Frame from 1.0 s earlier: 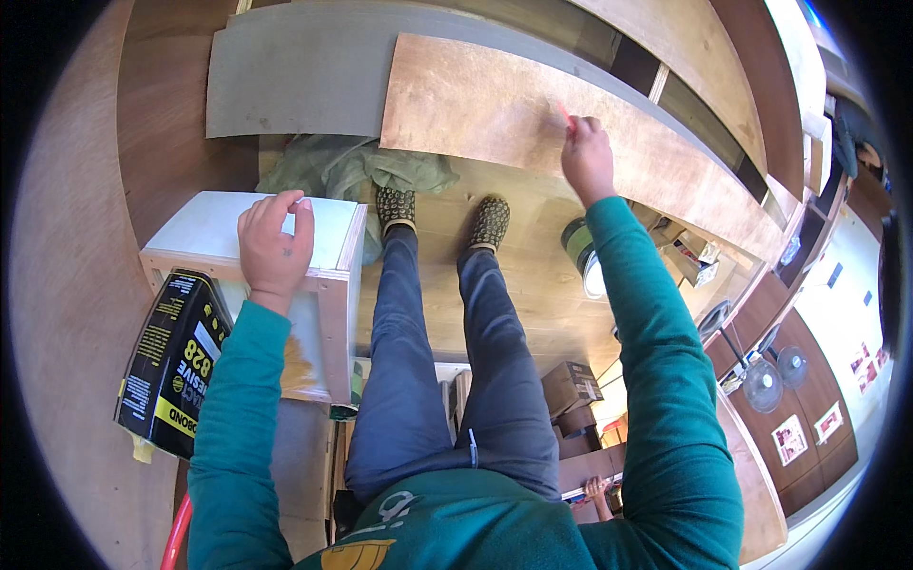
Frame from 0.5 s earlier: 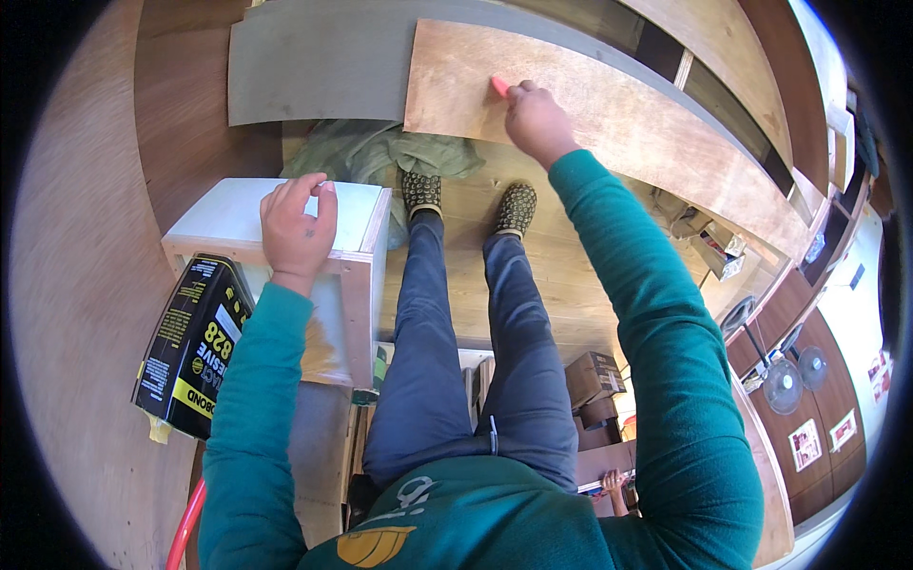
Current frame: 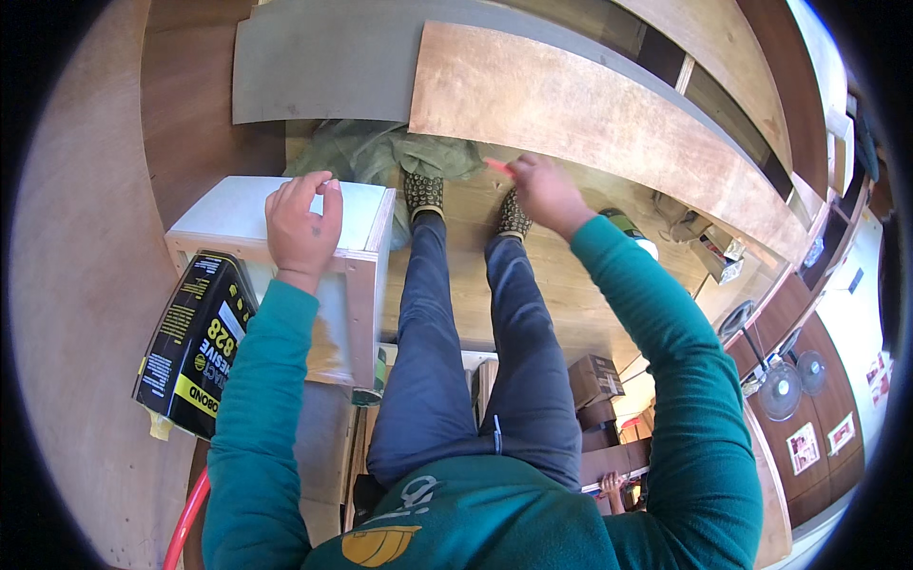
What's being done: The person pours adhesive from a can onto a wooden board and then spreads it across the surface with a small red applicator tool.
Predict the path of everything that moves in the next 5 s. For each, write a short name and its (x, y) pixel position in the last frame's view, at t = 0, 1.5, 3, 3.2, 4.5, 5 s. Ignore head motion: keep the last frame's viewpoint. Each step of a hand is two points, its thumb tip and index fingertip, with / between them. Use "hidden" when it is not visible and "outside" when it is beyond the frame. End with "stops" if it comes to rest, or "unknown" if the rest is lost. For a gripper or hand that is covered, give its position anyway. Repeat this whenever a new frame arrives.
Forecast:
small red plastic spreader: (498, 167) (550, 128) (656, 146) (647, 115) (488, 80) (660, 240)
left hand: (332, 185)/(327, 178) (331, 183)/(327, 175) (326, 186)/(321, 179) (329, 186)/(326, 179) (317, 183)/(313, 176) (300, 175)/(292, 171)
right hand: (520, 184)/(511, 172) (561, 155)/(558, 124) (669, 162)/(663, 149) (640, 118)/(641, 122) (490, 108)/(488, 100) (664, 234)/(671, 226)

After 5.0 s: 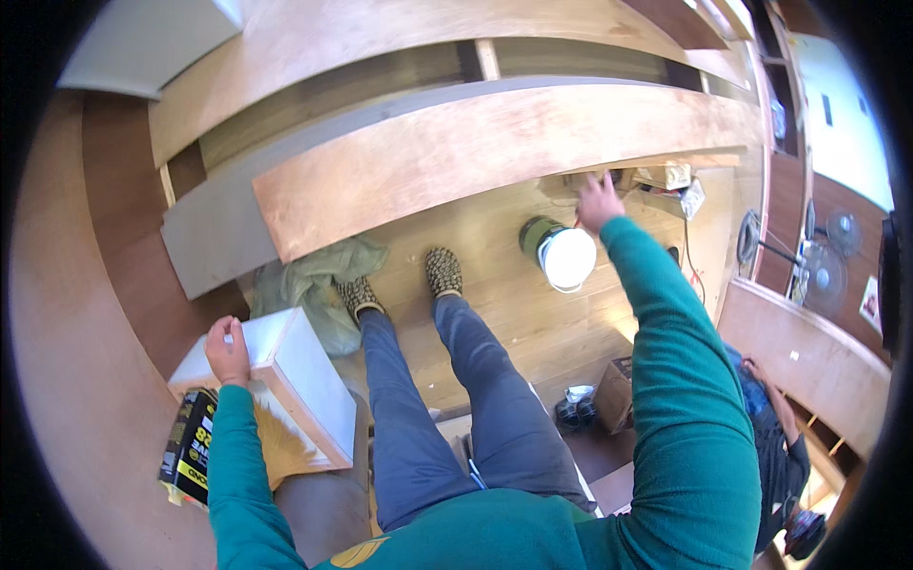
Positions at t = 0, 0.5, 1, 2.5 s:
small red plastic spreader: (579, 221) (559, 396) (555, 370) (562, 426)
left hand: (233, 322)/(230, 321) (260, 336)/(256, 357) (347, 510)/(354, 476) unknown
right hand: (577, 212)/(584, 200) (562, 400)/(555, 396) (557, 377)/(549, 366) (561, 436)/(560, 426)

